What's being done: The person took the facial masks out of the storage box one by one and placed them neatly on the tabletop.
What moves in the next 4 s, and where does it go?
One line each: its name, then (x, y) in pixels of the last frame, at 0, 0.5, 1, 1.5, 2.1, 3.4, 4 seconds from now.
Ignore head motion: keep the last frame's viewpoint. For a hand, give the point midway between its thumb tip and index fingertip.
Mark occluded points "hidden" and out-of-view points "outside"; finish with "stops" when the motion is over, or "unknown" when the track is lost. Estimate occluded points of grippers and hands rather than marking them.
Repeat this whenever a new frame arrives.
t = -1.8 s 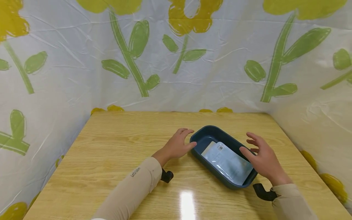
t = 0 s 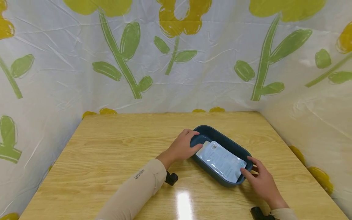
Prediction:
left hand: (206, 139) (210, 140) (217, 143) (219, 145) (220, 149) stops

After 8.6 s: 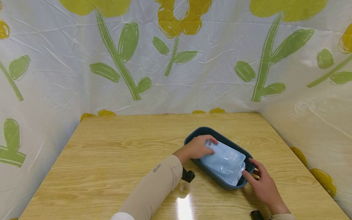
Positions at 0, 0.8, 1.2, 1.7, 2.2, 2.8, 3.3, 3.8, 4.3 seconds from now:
light blue facial mask packet: (222, 158) (209, 145) (197, 137) (179, 129) (164, 127) (155, 127) (153, 126) stops
left hand: (222, 149) (210, 134) (197, 127) (178, 120) (162, 119) (154, 121) (151, 121) stops

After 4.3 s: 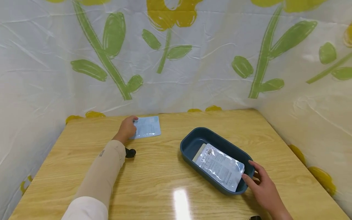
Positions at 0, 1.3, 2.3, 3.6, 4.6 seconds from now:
left hand: (141, 122) (145, 126) (170, 119) (215, 147) (218, 154)

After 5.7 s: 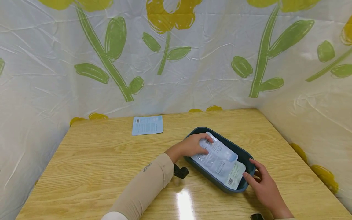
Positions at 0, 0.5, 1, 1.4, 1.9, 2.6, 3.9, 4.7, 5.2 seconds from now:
pale lavender facial mask packet: (215, 155) (214, 148) (202, 138) (186, 130) (174, 127) (149, 133) (148, 145) stops
left hand: (216, 148) (215, 141) (202, 132) (185, 125) (172, 122) (148, 129) (146, 141) stops

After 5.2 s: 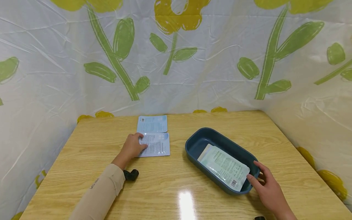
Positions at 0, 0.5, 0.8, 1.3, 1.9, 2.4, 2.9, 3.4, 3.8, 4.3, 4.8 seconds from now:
left hand: (150, 142) (150, 142) (150, 141) (150, 138) (163, 132) (185, 135) (205, 141) (220, 147) (226, 151) (223, 153) (223, 152)

